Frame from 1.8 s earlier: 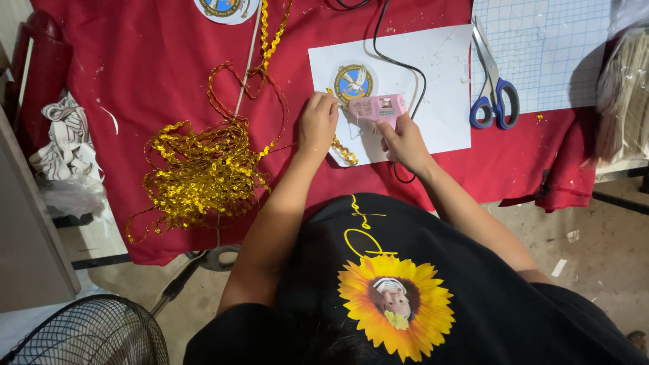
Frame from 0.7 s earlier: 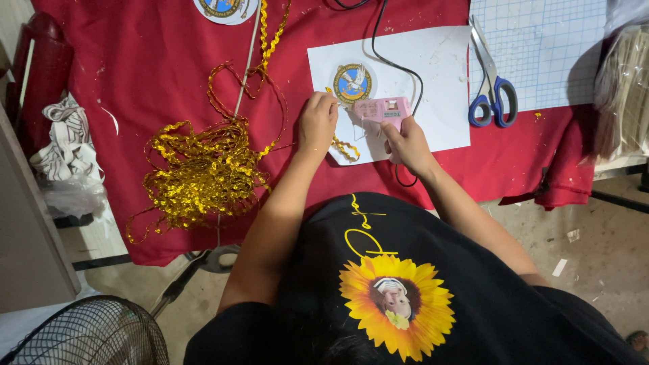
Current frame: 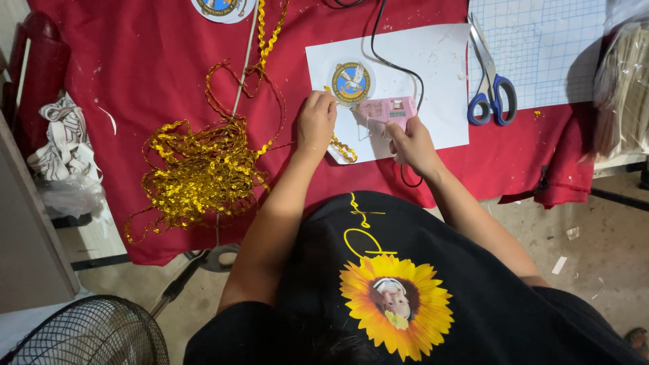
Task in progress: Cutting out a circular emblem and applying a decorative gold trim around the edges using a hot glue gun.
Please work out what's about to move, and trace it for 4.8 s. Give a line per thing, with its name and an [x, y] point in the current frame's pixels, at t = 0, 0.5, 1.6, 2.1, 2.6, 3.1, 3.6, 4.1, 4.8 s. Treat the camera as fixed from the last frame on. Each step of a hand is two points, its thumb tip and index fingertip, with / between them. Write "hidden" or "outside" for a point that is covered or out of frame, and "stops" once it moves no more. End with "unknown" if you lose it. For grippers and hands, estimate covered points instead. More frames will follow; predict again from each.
pink hot glue gun: [392, 111] [398, 110] [405, 108] [405, 108] [402, 107] [538, 88] [553, 73] [549, 82] [549, 82]
gold sequin trim: [340, 148] [339, 148] [340, 148] [340, 150] [340, 148] [336, 149] [340, 148] [340, 123] [346, 105]
right hand: [390, 123]/[390, 124] [396, 122]/[394, 122] [403, 121]/[402, 120] [403, 121]/[404, 118] [399, 125]/[409, 116] [536, 103]/[524, 100] [531, 92]/[529, 94] [345, 108]/[334, 120] [357, 111]/[359, 113]

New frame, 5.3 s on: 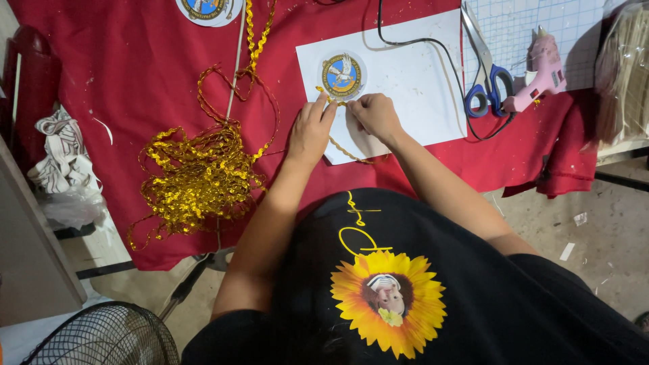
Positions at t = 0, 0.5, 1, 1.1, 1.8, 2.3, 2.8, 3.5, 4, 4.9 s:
left hand: [328, 118]/[333, 101] [327, 119]/[334, 100] [327, 119]/[334, 101] [327, 119]/[335, 101] [327, 119]/[332, 101] [330, 117]/[342, 96] [331, 117]/[341, 97] [335, 114]/[345, 93] stops
right hand: [351, 101]/[355, 117] [351, 98]/[356, 113] [349, 96]/[358, 101] [349, 96]/[358, 101] [355, 94]/[363, 94] [354, 94]/[365, 92] [361, 88]/[369, 84] [362, 87]/[369, 83] [360, 81]/[366, 77] [362, 81]/[364, 76]

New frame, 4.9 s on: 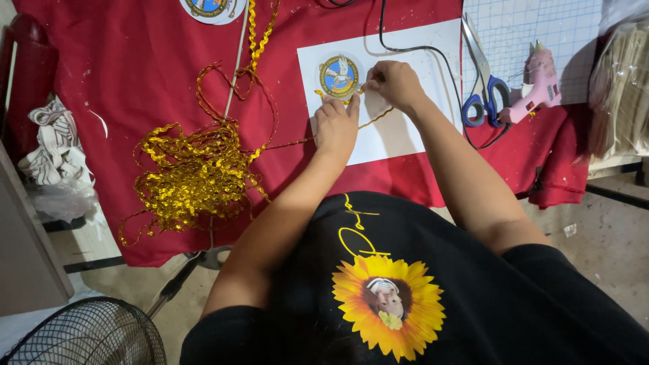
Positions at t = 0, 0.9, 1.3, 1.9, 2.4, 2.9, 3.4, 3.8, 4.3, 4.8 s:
left hand: [343, 116]/[352, 92] [344, 117]/[352, 95] [345, 118]/[353, 96] [332, 133]/[335, 113] [332, 125]/[334, 103] [334, 133]/[333, 108] [324, 117]/[316, 110] [334, 97]/[323, 90] [330, 94]/[319, 86] [335, 98]/[325, 88]
right hand: [370, 85]/[372, 80] [367, 81]/[375, 77] [383, 93]/[387, 93] [366, 113]/[366, 104] [398, 74]/[394, 73] [362, 118]/[349, 103] [350, 121]/[342, 101] [347, 114]/[343, 98] [356, 114]/[361, 109] [349, 105]/[348, 97]

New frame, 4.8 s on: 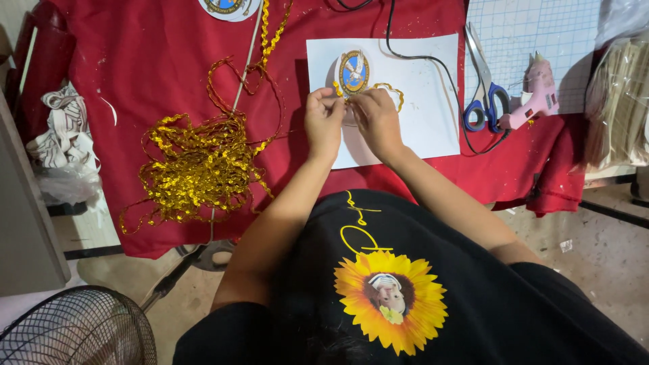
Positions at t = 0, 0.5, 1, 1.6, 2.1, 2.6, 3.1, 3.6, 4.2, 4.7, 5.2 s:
pink hot glue gun: [538, 92] [538, 92] [538, 92] [538, 92] [538, 92] [538, 92] [538, 92] [544, 90] [585, 62] [421, 107] [408, 93]
round paper eagle emblem: [353, 72] [352, 74] [345, 75] [352, 81] [342, 83] [350, 75] [373, 75] stops
gold sequin trim: [347, 97] [344, 98] [355, 100] [358, 107] [348, 109] [343, 102] [333, 89] [342, 86] [343, 81] stops
left hand: [341, 100]/[331, 91] [342, 100]/[333, 91] [335, 100]/[326, 92] [340, 105]/[329, 84] [323, 94]/[324, 86] [331, 83]/[317, 66] [350, 117]/[350, 113] [355, 107]/[353, 103] [343, 103]/[343, 87] [341, 104]/[342, 94] [348, 97]/[347, 92]
right hand: [354, 107]/[354, 99] [349, 104]/[356, 102] [410, 87]/[404, 96] [384, 92]/[389, 77] [370, 106]/[370, 89] [364, 108]/[367, 109] [473, 93]/[474, 85] [528, 100]/[531, 116] [551, 82]/[576, 66] [415, 125]/[410, 120] [401, 110]/[400, 104]

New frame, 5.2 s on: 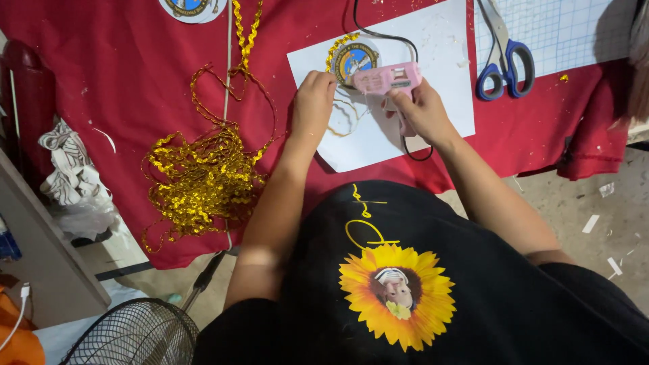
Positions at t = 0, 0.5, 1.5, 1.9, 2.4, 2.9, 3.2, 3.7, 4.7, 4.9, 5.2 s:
right hand: [392, 92]/[392, 83] [383, 92]/[385, 85] [379, 92]/[383, 86] [378, 92]/[382, 86] [381, 92]/[383, 87] [385, 93]/[388, 87] [387, 94]/[391, 89] [392, 94]/[394, 90] [401, 91]/[404, 90] [400, 92]/[404, 91] [399, 96]/[408, 85]

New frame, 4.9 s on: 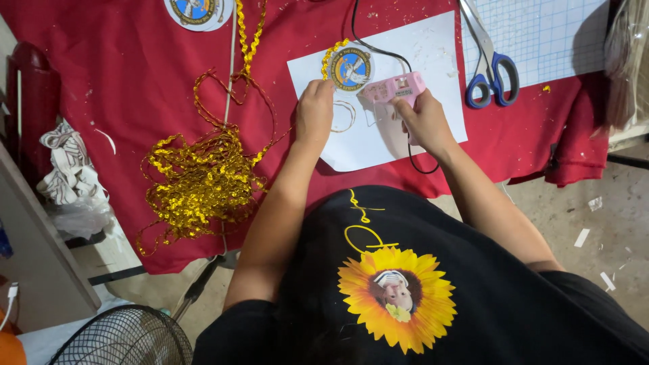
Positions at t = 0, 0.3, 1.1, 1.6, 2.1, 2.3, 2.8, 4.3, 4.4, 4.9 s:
pink hot glue gun: [398, 89] [395, 91] [538, 30] [544, 15] stops
round paper eagle emblem: [350, 69] [350, 69] [350, 69] [350, 69] [325, 72] [328, 72] [331, 71] [320, 70] stops
gold sequin trim: [324, 73] [326, 74] [308, 83] [299, 85] [290, 86] [294, 90] [300, 101] [303, 89] stops
left hand: [329, 92]/[330, 83] [328, 93]/[331, 85] [309, 98]/[307, 92] [300, 98]/[297, 91] [296, 97]/[290, 93] [295, 100]/[291, 98] [290, 102]/[288, 88] [299, 106]/[297, 91] stops
right hand: [397, 100]/[401, 99] [396, 104]/[405, 93] [567, 39]/[566, 34] [368, 101]/[366, 70] [316, 112]/[315, 108] [309, 107]/[308, 112] [313, 108]/[312, 109] [319, 82]/[329, 78] stops

